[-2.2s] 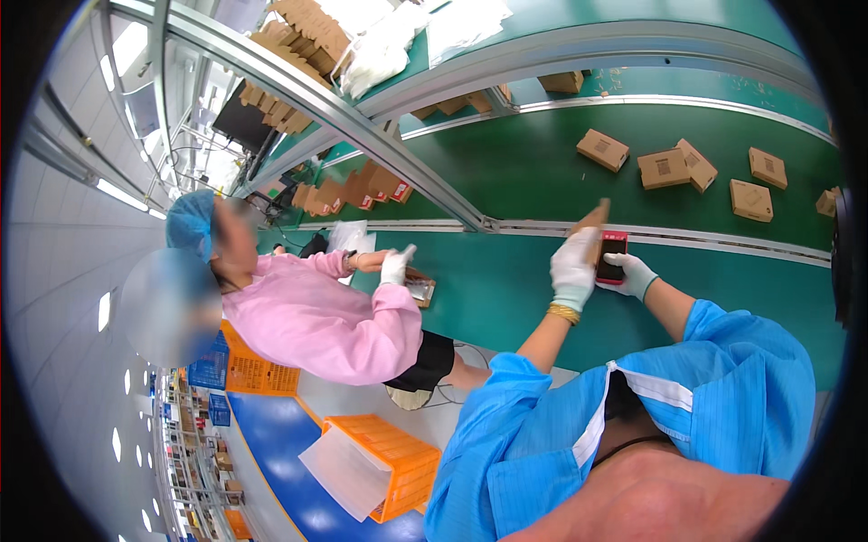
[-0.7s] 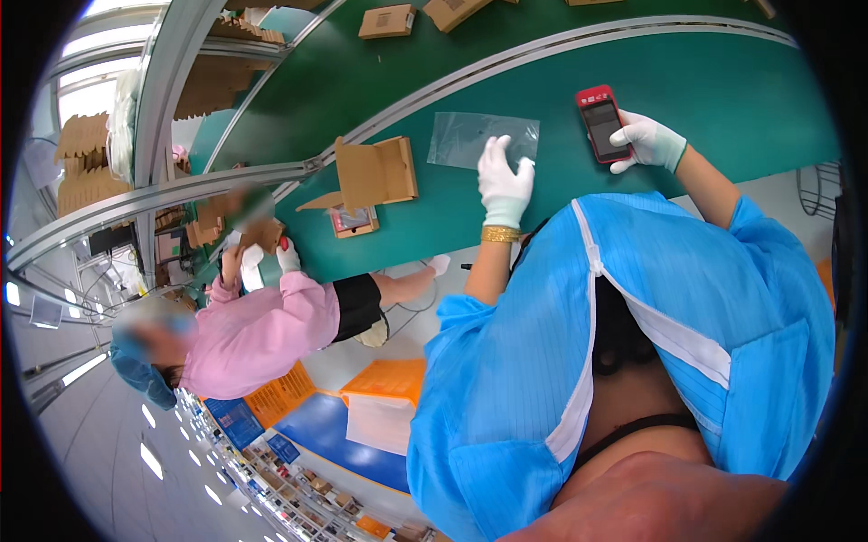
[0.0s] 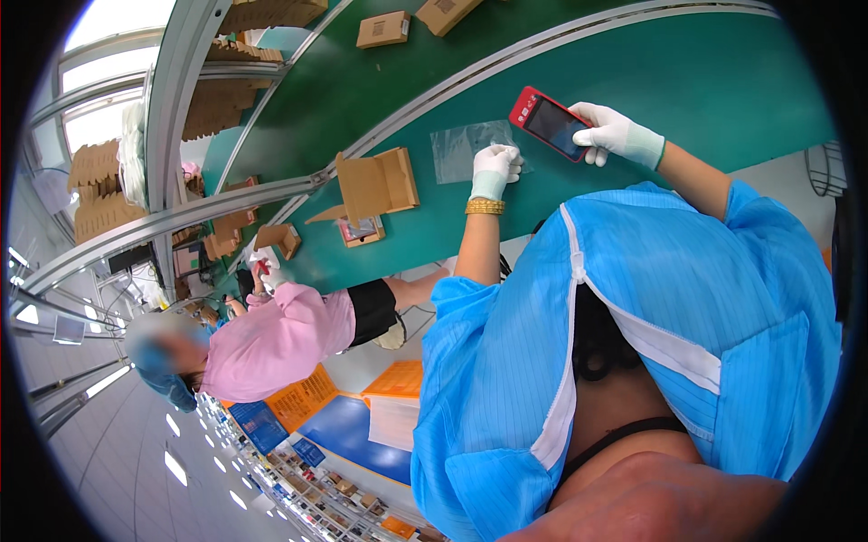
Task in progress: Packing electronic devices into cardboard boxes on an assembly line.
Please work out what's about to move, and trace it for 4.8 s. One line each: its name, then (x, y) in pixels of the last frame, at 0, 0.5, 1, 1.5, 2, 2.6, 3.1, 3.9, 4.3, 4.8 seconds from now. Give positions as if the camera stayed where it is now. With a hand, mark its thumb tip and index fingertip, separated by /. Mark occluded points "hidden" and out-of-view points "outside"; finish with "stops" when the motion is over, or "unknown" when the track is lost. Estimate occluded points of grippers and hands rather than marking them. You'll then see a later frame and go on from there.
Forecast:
red and black handheld device: (551, 125) (574, 118) (557, 128) (547, 146) (522, 125) (541, 132) (515, 159) (451, 181) (405, 200) (404, 166)
clear plastic bag: (471, 150) (475, 148) (473, 147) (472, 136) (495, 125) (536, 119) (515, 159) (451, 181) (405, 200) (404, 166)
small brown cardboard box: (380, 184) (380, 184) (380, 184) (380, 184) (380, 184) (380, 184) (380, 184) (380, 184) (380, 184) (400, 180)
left hand: (515, 149)/(518, 153) (530, 138)/(520, 150) (518, 142)/(520, 147) (512, 136)/(509, 142) (518, 120)/(522, 126) (553, 148)/(513, 102) (533, 175)/(527, 150) (448, 187)/(446, 176) (397, 200)/(385, 189) (401, 166)/(380, 157)
right hand: (579, 139)/(564, 120) (596, 131)/(585, 118) (583, 141)/(568, 125) (568, 143)/(560, 137) (535, 126)/(531, 100) (515, 111)/(503, 84) (488, 123)/(486, 129) (455, 168)/(462, 180) (439, 172)/(457, 176) (468, 158)/(492, 162)

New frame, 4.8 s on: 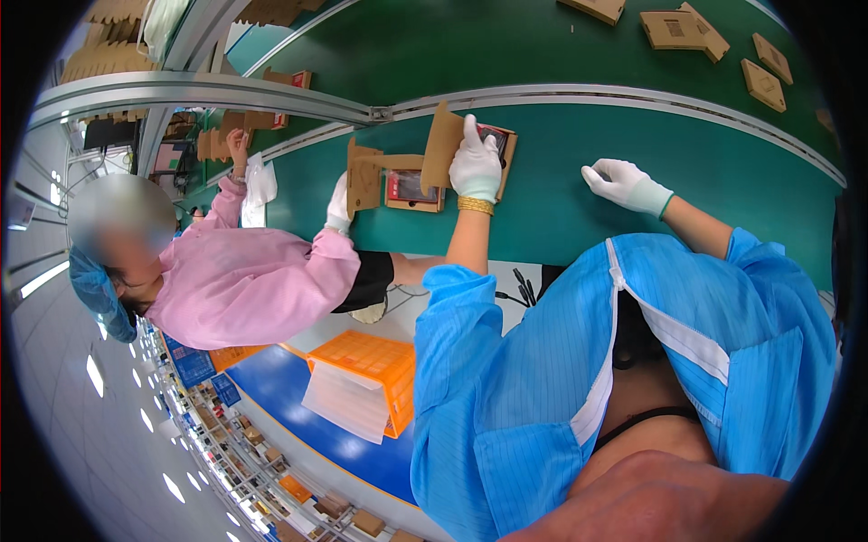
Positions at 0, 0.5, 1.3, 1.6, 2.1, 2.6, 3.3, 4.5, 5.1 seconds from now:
red and black handheld device: (494, 144) (490, 158) (574, 169) hidden hidden hidden hidden hidden hidden
clear plastic bag: (494, 144) (490, 158) (574, 169) hidden hidden hidden hidden hidden hidden
small brown cardboard box: (481, 156) (484, 154) (571, 167) (581, 162) (572, 156) (569, 157) (564, 158) (575, 9) (575, 9)
brown cardboard box with bagged device: (412, 187) (412, 187) (412, 187) (412, 187) (412, 187) (412, 187) (412, 187) (412, 187) (503, 193)
left hand: (490, 142)/(472, 122) (503, 179)/(476, 171) (577, 204)/(521, 157) (583, 180)/(565, 168) (573, 167)/(558, 163) (559, 176)/(548, 169) (569, 196)/(557, 174) (493, 213)/(468, 209) (466, 186)/(467, 171)
right hand: (586, 172)/(597, 184) (533, 128)/(536, 102) (616, 199)/(592, 130) (620, 182)/(611, 154) (620, 142)/(616, 140) (623, 145)/(618, 143) (624, 165)/(621, 149) (486, 174)/(467, 125) (509, 145)/(506, 143)

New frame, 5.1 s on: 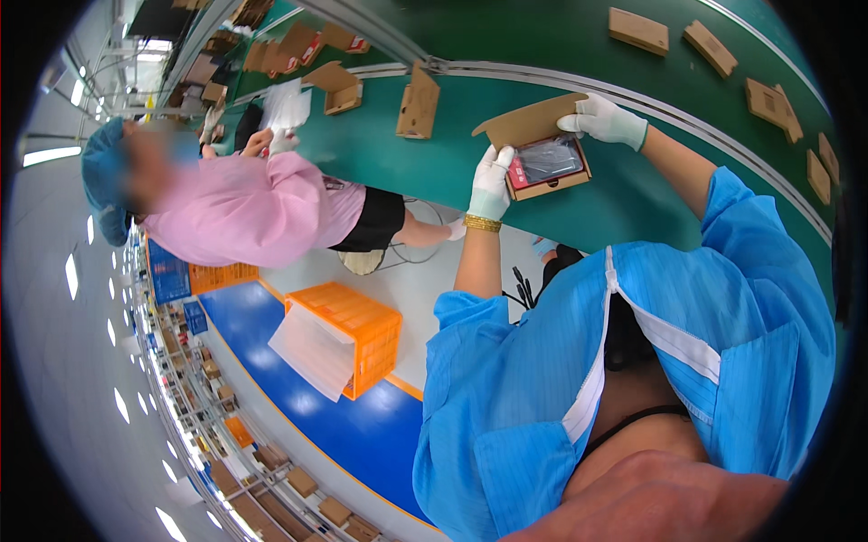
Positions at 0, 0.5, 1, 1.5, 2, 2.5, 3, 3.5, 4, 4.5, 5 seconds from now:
brown cardboard box with bagged device: (545, 160) (614, 188) (630, 187) (640, 188) (628, 166) (635, 171) (646, 184) (664, 186) (654, 173) (713, 64) (713, 64)
brown cardboard box with bagged device: (418, 106) (418, 106) (418, 106) (418, 106) (418, 106) (418, 106) (418, 106) (418, 106) (418, 106) (418, 106) (598, 159)
left hand: (509, 147)/(512, 134) (581, 159)/(589, 155) (587, 182)/(578, 150) (589, 174)/(587, 154) (588, 162)/(578, 154) (584, 156)/(576, 150) (568, 163)/(567, 159) (586, 182)/(579, 162) (589, 191)/(576, 162) (583, 195)/(553, 181) (566, 165)/(549, 153)
right hand: (560, 121)/(557, 120) (635, 188)/(621, 146) (640, 183)/(634, 151) (646, 176)/(643, 148) (644, 150)/(636, 123) (636, 141)/(632, 137) (641, 143)/(636, 141) (644, 159)/(638, 144) (632, 169)/(621, 142) (603, 137)/(594, 75) (626, 132)/(624, 119)

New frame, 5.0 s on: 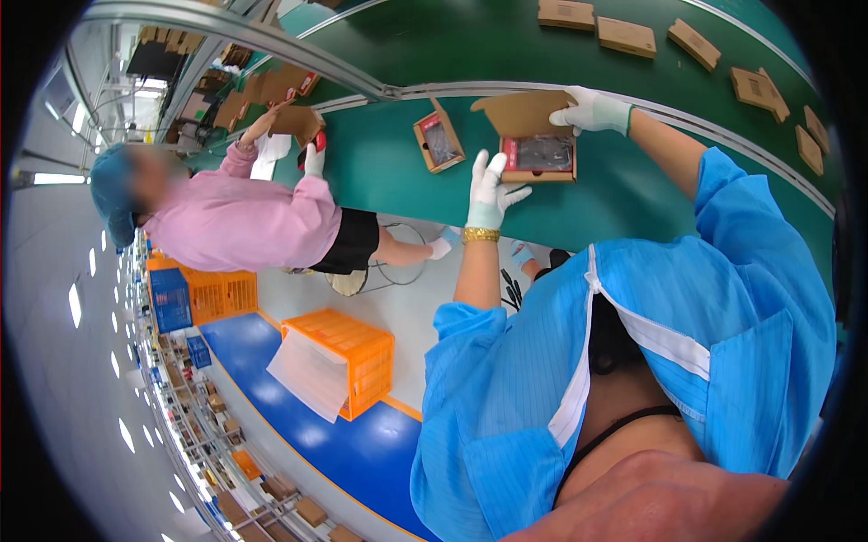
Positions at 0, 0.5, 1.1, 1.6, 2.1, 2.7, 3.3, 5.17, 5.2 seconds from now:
brown cardboard box with bagged device: (536, 149) (557, 151) (562, 157) (562, 159) (566, 165) (566, 159) (566, 105) (608, 53) (608, 53)
brown cardboard box with bagged device: (438, 140) (438, 140) (438, 140) (438, 140) (438, 140) (438, 140) (438, 140) (560, 161) (559, 161)
left hand: (498, 156)/(491, 152) (528, 163)/(514, 136) (539, 162)/(533, 154) (535, 162)/(531, 159) (520, 163)/(518, 155) (532, 181)/(524, 165) (552, 182)/(512, 147) (532, 160)/(526, 157) (532, 160)/(526, 157)
right hand: (551, 116)/(554, 107) (588, 186)/(581, 114) (583, 165)/(577, 140) (586, 136)/(584, 139) (586, 138)/(582, 137) (594, 157)/(587, 146) (589, 101)/(579, 70) (590, 141)/(588, 141) (591, 141)/(589, 142)

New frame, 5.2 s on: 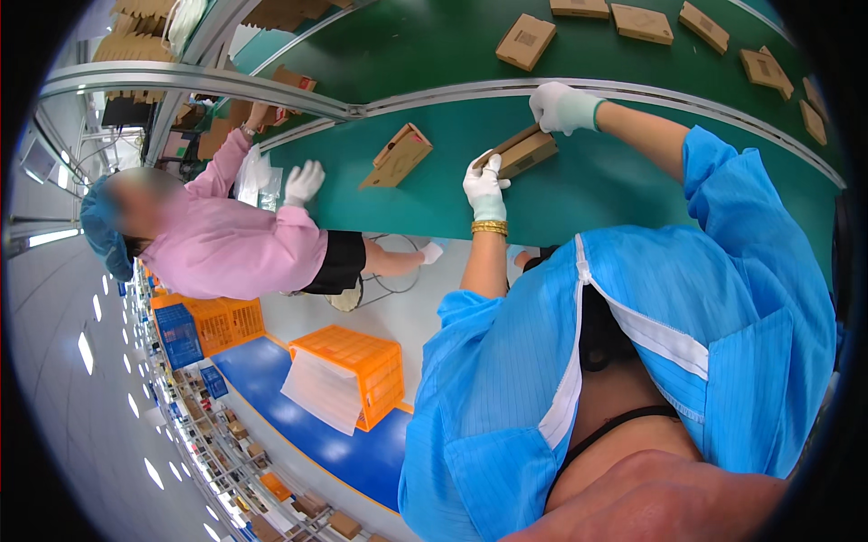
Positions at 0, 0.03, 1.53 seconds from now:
left hand: (495, 153)/(490, 151) (495, 153)/(490, 151) (500, 171)/(489, 155)
right hand: (550, 125)/(548, 125) (551, 125)/(549, 126) (561, 140)/(551, 126)

